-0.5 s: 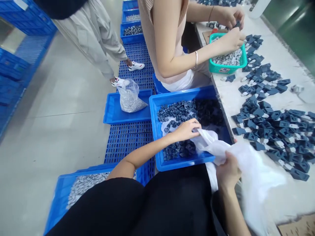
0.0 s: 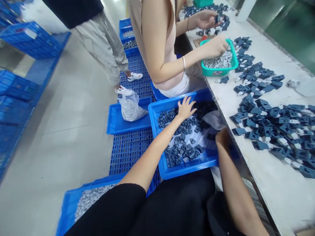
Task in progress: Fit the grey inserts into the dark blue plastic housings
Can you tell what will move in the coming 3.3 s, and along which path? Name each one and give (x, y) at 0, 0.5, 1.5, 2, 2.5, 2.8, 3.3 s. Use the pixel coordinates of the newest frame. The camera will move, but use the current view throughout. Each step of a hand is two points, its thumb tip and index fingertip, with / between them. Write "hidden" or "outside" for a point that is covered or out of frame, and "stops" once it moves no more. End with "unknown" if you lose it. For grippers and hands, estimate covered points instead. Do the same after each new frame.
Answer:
white cloth liner: (207, 128) (186, 135) stops
dark blue plastic housing: hidden hidden hidden hidden (222, 157) (291, 215) (302, 219)
left hand: (200, 113)/(198, 105) (194, 156)/(194, 148) (193, 145)/(191, 138) unknown
right hand: (206, 123)/(210, 117) (199, 128)/(203, 122) outside unknown

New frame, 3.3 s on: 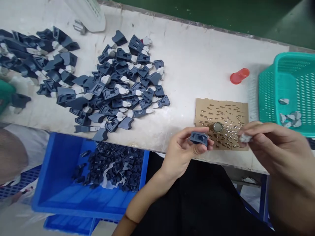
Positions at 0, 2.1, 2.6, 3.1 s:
dark blue plastic housing: (199, 138) (153, 108) stops
grey insert: (245, 138) (157, 103) stops
grey insert: hidden (278, 100) (300, 103) (284, 118)
left hand: (213, 148)/(207, 134) (145, 125)/(118, 112) (132, 169)/(127, 166) (123, 166)/(115, 166)
right hand: (249, 138)/(246, 133) (282, 100)/(285, 94) (295, 106)/(293, 95) (287, 118)/(276, 116)

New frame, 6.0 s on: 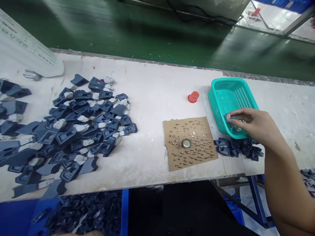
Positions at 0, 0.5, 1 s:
grey insert: (228, 117) (239, 128) (218, 143)
right hand: (227, 121)/(228, 118) (239, 132)/(237, 126) (221, 146)/(218, 138)

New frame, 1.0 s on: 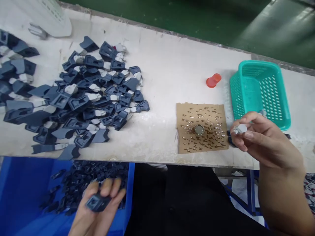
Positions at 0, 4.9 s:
left hand: (103, 195)/(102, 188) (176, 151)/(168, 148)

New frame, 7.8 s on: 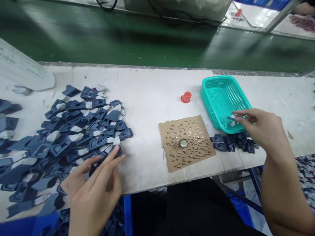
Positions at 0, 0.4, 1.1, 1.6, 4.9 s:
dark blue plastic housing: (117, 151) (124, 156) stops
grey insert: (117, 141) (123, 145) stops
grey insert: hidden hidden (226, 121) (219, 133) hidden
right hand: (233, 119)/(230, 116) (219, 126)/(222, 127) (223, 122)/(224, 121) (219, 136)/(213, 130) (237, 116)/(230, 110)

